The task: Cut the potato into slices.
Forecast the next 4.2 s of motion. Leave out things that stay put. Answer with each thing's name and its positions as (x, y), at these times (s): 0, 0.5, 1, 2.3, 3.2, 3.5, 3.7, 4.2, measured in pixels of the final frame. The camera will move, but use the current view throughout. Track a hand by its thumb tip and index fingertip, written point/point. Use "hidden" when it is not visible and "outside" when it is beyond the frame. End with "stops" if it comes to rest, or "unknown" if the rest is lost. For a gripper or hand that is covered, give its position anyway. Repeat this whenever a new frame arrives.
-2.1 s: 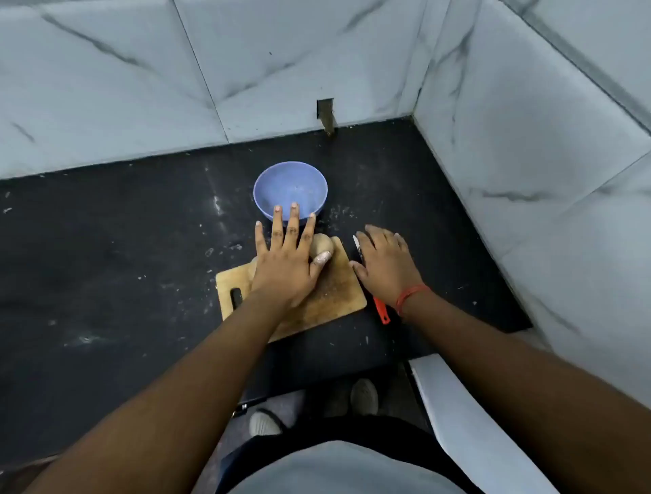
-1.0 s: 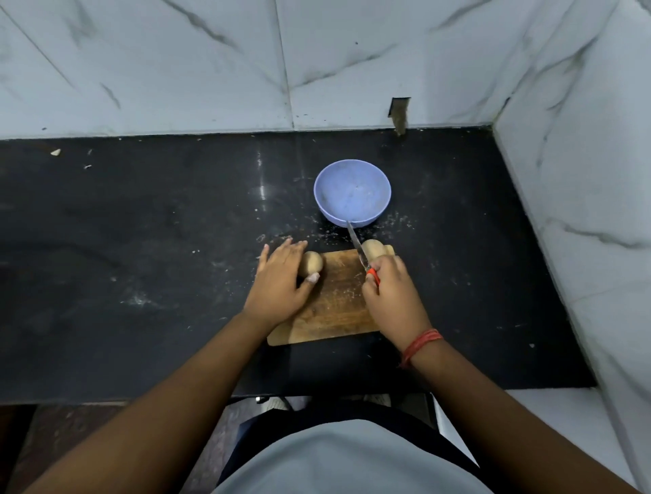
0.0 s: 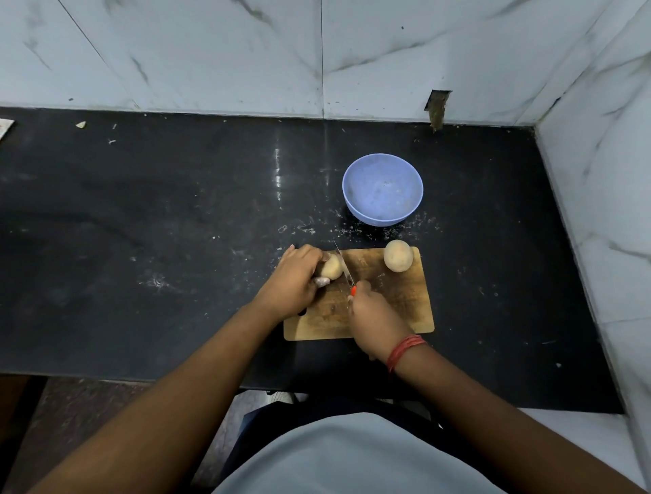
right hand: (358, 305)/(357, 297) (355, 321)/(356, 289) (359, 332)/(354, 295) (364, 320)/(356, 304) (353, 327)/(351, 303) (348, 327)/(351, 299) (347, 331)/(347, 322) (347, 331)/(349, 315)

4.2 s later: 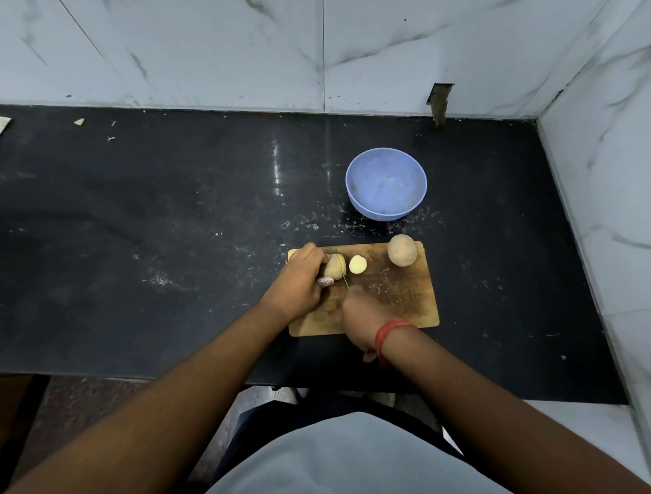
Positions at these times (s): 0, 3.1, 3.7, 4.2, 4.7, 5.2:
knife with red-orange handle: (347, 285) (345, 294) (355, 304) (356, 292) (340, 291) (333, 281)
oval brown potato: (333, 266) (330, 266) (327, 266) (322, 266) (317, 267) (317, 268)
left hand: (326, 275)/(325, 265) (325, 276)/(320, 265) (326, 275)/(321, 262) (329, 268)/(310, 270) (323, 269)/(313, 263) (320, 269)/(309, 267)
right hand: (352, 326)/(354, 310) (342, 331)/(346, 329) (361, 337)/(359, 336) (361, 314)/(359, 313) (345, 313)/(344, 312) (343, 318)/(341, 300)

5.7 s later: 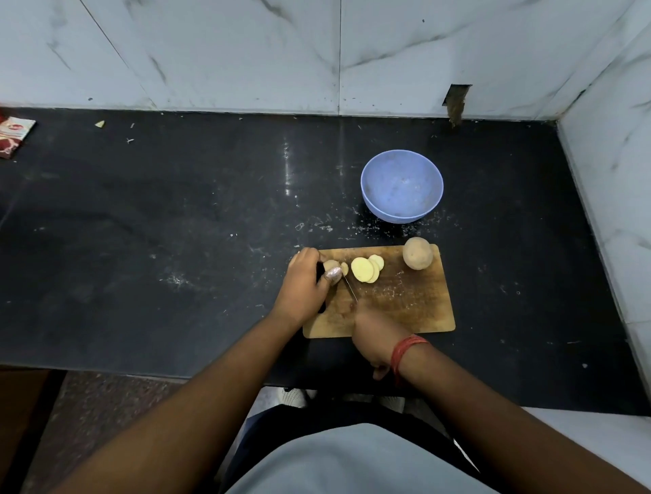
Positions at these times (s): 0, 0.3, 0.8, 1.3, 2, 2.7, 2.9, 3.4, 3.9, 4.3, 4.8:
knife with red-orange handle: (354, 296) (359, 294) (351, 290) (347, 287) (355, 301) (348, 288) (347, 289) (345, 286) (341, 279) (341, 284) (354, 299)
right hand: (359, 331)/(357, 310) (369, 327)/(365, 309) (360, 326)/(354, 311) (360, 334)/(358, 304) (367, 330)/(364, 310) (360, 328)/(351, 305) (357, 318)/(353, 305) (362, 331)/(350, 296) (355, 323)/(347, 289) (357, 327)/(348, 291) (369, 339)/(361, 305)

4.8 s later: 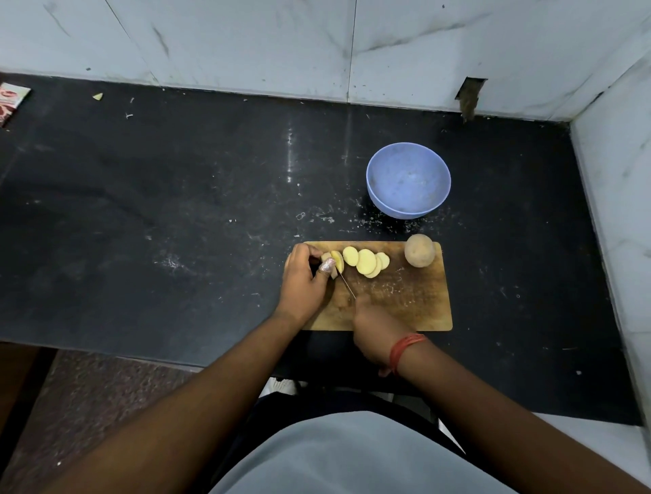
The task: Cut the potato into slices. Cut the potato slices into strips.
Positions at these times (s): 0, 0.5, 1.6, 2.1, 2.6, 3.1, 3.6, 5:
knife with red-orange handle: (352, 293) (356, 288) (354, 285) (350, 284) (351, 286) (375, 278) (371, 308) (388, 324)
oval brown potato: (328, 262) (328, 263) (334, 265) (334, 265) (334, 267) (350, 286) stops
left hand: (331, 261)/(322, 260) (332, 260)/(322, 261) (342, 274)/(329, 258) (342, 276)/(329, 257) (340, 275)/(329, 257) (364, 294)/(353, 265) (343, 297)/(340, 282) (347, 312)/(343, 282)
right hand: (365, 334)/(359, 299) (366, 316)/(361, 301) (353, 299)/(354, 301) (354, 301)/(353, 299) (355, 307)/(352, 301) (368, 291)/(371, 292) (379, 330)/(376, 320) (395, 354)/(396, 335)

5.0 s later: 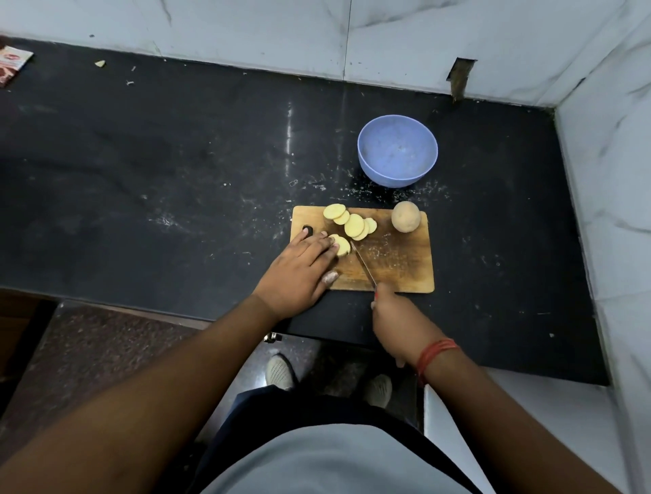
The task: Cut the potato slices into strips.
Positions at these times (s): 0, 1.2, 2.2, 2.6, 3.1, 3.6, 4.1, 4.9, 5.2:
knife with red-orange handle: (372, 281) (348, 261) (353, 272) (354, 275) (348, 267) (363, 286) (355, 258) (363, 273) (356, 276)
left hand: (333, 269)/(332, 243) (330, 276)/(332, 252) (329, 279)/(331, 255) (329, 279)/(332, 255) (329, 278)/(331, 256) (330, 279)/(331, 256) (332, 279)/(331, 256) (335, 282)/(331, 252) (329, 289)/(324, 256)
right hand: (378, 308)/(380, 293) (361, 298)/(358, 265) (364, 310)/(362, 288) (360, 299)/(360, 289) (353, 297)/(354, 269) (383, 319)/(377, 284) (370, 290)/(366, 267) (363, 287)/(364, 285) (368, 300)/(364, 292)

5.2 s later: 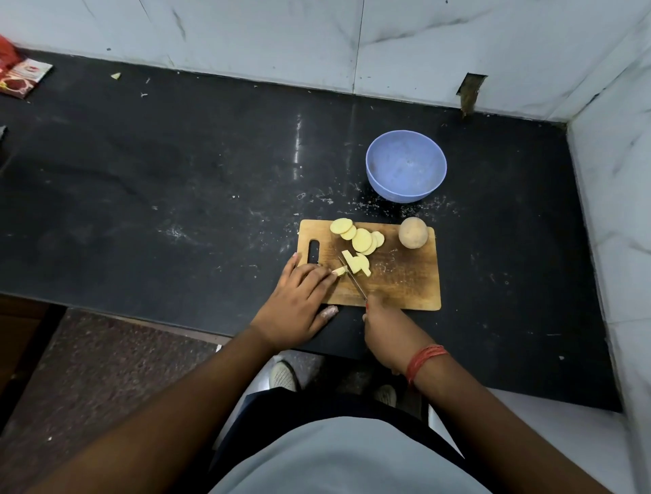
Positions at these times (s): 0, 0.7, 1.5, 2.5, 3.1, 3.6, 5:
knife with red-orange handle: (362, 292) (369, 298) (367, 308) (365, 305) (354, 302) (344, 299) (400, 283)
right hand: (374, 318)/(370, 309) (379, 325)/(376, 307) (381, 336)/(377, 302) (384, 336)/(378, 300) (367, 326)/(361, 304) (334, 351)/(341, 334) (389, 296)/(384, 302)

